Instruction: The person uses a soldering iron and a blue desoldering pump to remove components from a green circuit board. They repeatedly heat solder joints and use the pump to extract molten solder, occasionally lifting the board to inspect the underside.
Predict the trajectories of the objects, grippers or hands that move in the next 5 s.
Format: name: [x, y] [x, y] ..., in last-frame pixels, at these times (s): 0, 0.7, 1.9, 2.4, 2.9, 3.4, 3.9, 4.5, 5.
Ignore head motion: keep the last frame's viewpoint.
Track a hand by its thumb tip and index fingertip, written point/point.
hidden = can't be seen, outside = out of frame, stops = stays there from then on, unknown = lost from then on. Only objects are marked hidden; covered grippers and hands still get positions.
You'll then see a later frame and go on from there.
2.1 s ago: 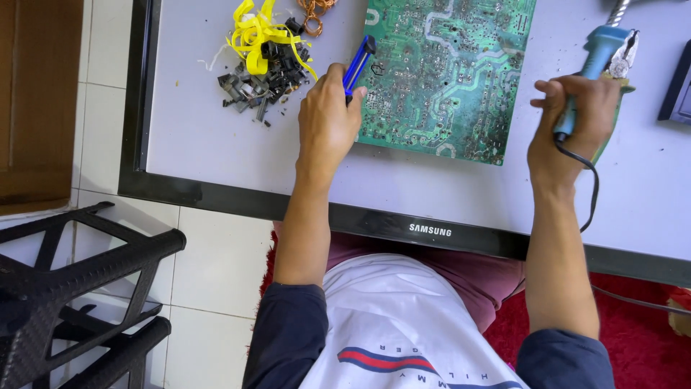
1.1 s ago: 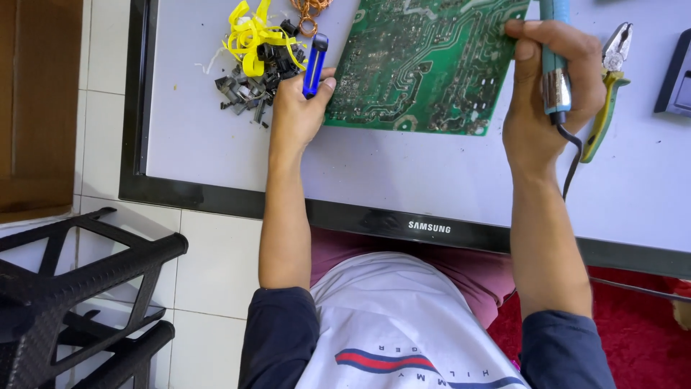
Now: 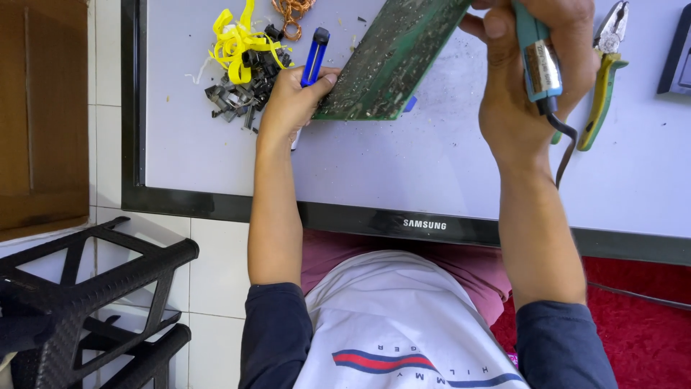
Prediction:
green circuit board: [395, 49] [409, 56] [424, 65] stops
light blue soldering iron: [529, 22] [573, 30] [526, 73] [544, 58] [510, 57] [510, 39] [503, 18] [480, 32] [479, 12]
blue desoldering pump: [308, 80] [305, 78] [310, 92] [295, 85] [321, 60] [371, 61] [387, 33] [360, 29] outside
left hand: [333, 78]/[341, 74] [333, 73]/[339, 69] [332, 85]/[332, 72] [317, 69]/[313, 65] [264, 56]/[346, 78] [349, 35]/[389, 86] [400, 37]/[420, 43] [357, 19]/[381, 23] outside
right hand: [501, 20]/[519, 7] [540, 29]/[559, 8] [510, 115]/[496, 110] [526, 95]/[522, 86] [558, 49]/[533, 47] [554, 4]/[537, 18] outside [478, 12]/[502, 19] outside

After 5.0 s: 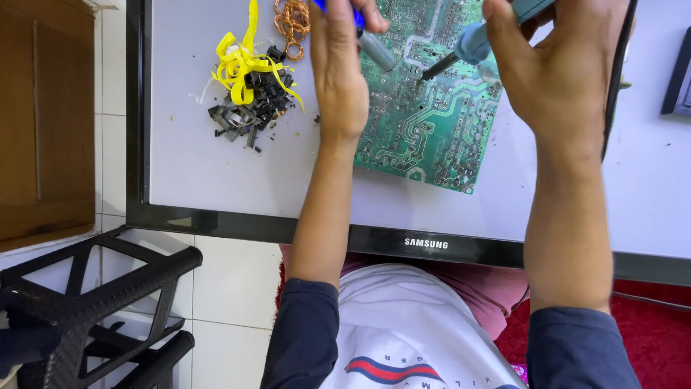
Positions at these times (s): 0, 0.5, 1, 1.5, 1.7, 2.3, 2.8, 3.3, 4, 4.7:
light blue soldering iron: [477, 40] [510, 44] [521, 58] [539, 37] [524, 35] [516, 57] [517, 61] [513, 59] [519, 28] [523, 20]
blue desoldering pump: [354, 22] [369, 30] [384, 37] [408, 50] [385, 42] [372, 59] [388, 36] [366, 36] outside outside
left hand: [335, 9]/[370, 13] [390, 28]/[381, 7] [409, 37]/[402, 19] [432, 56]/[427, 46] [410, 44]/[404, 30] [342, 49]/[388, 76] [399, 43]/[421, 36] [361, 28]/[386, 33] outside outside
right hand: [497, 0]/outside [544, 18]/[550, 17] [553, 12]/outside outside outside [579, 8]/[591, 31] [589, 13]/[597, 33] [578, 15]/[606, 22] outside outside

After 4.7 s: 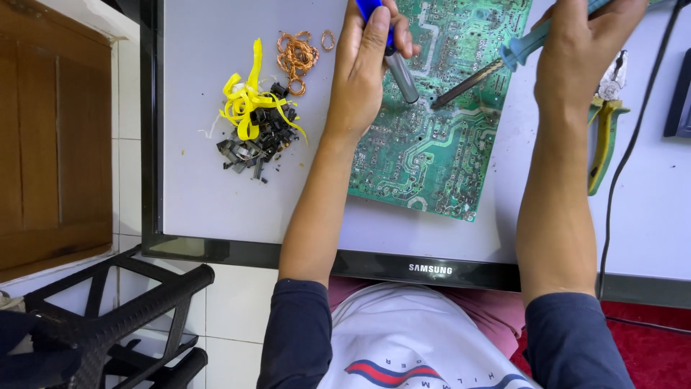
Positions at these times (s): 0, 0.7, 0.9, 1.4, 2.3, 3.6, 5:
light blue soldering iron: [520, 49] [552, 45] [552, 46] [556, 48] [539, 70] [512, 87] [544, 76]
blue desoldering pump: [382, 38] [401, 39] [400, 41] [403, 44] [394, 48] [396, 57] [398, 51]
left hand: [381, 16]/[399, 16] [416, 31]/[424, 31] [417, 33]/[424, 33] [417, 36]/[427, 36] [411, 44]/[409, 29] [411, 59]/[432, 57] [424, 56]/[414, 41]
right hand: outside outside outside outside [609, 10]/[633, 14] [559, 53]/[585, 50] [612, 22]/[623, 38]

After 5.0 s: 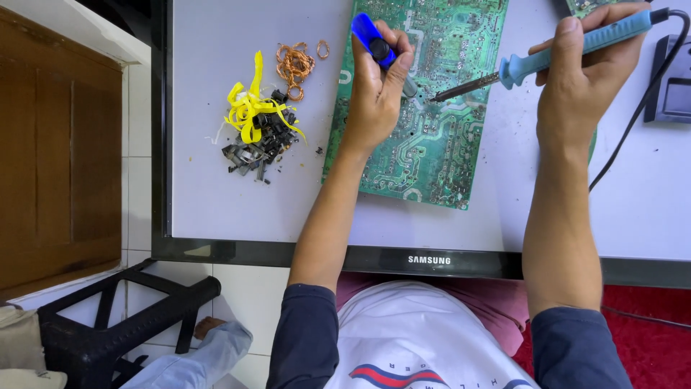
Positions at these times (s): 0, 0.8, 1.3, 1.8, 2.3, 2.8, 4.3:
light blue soldering iron: [518, 68] [496, 69] [479, 68] [443, 36] [464, 59] [504, 73] [524, 78]
blue desoldering pump: [382, 52] [348, 52] [360, 67] [348, 48] [342, 47] [377, 56] [360, 75]
left hand: [406, 55]/[396, 41] [351, 41]/[365, 36] [348, 42]/[382, 74] [355, 41]/[374, 39] [333, 35]/[355, 32] [372, 46]/[396, 38] [343, 54]/[375, 93]
right hand: [573, 14]/[585, 28] [543, 23]/[554, 32] [517, 20]/[532, 31] outside/[488, 6] [488, 5]/[504, 21] [559, 38]/[561, 53] [591, 40]/[587, 60]

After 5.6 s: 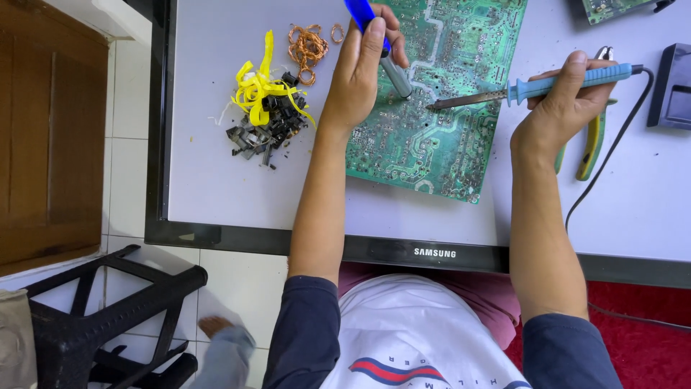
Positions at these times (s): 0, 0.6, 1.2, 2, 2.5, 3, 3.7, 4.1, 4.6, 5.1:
light blue soldering iron: [526, 91] [526, 92] [523, 85] [526, 98] [521, 112] [524, 97] [523, 97] [523, 100] [522, 102] [538, 102]
blue desoldering pump: [377, 38] [397, 34] [385, 60] [388, 64] [386, 65] [381, 65] [382, 64] [379, 62] [389, 61] [400, 64]
left hand: [377, 25]/[398, 31] [406, 32]/[421, 37] [395, 57]/[408, 64] [398, 64]/[411, 71] [395, 64]/[409, 69] [388, 61]/[404, 66] [388, 61]/[404, 66] [385, 56]/[399, 62] [392, 57]/[409, 61] [407, 60]/[421, 63]
right hand: [583, 57]/[574, 71] [586, 60]/[573, 79] [575, 54]/[572, 67] [562, 82]/[574, 84] [560, 128]/[552, 123] [559, 83]/[566, 92] [556, 85]/[565, 89] [553, 89]/[568, 86] [549, 98]/[568, 91] [575, 79]/[589, 85]

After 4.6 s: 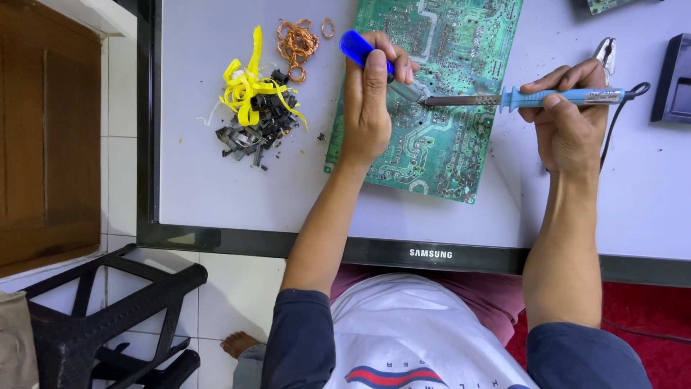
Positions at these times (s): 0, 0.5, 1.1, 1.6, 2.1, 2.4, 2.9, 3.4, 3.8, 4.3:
light blue soldering iron: [518, 99] [534, 99] [542, 90] [522, 92] [522, 94] [521, 95] [513, 102] [500, 96] [486, 100] [519, 85]
blue desoldering pump: [376, 62] [387, 65] [416, 76] [385, 78] [396, 66] [392, 64] [360, 62] [367, 59] [365, 61] [373, 59]
left hand: [378, 58]/[396, 62] [394, 60]/[409, 63] [437, 79]/[437, 72] [376, 83]/[404, 95] [409, 68]/[427, 65] [406, 67]/[421, 64] [358, 56]/[381, 59] [369, 54]/[389, 58] [391, 61]/[387, 50] [401, 64]/[391, 41]
right hand: [546, 95]/[566, 87] [573, 75]/[587, 81] [593, 69]/[598, 81] [567, 71]/[579, 77] [567, 71]/[581, 82] [569, 69]/[583, 88] [547, 87]/[575, 90] [521, 79]/[555, 75] [501, 98]/[531, 86] [556, 61]/[571, 59]

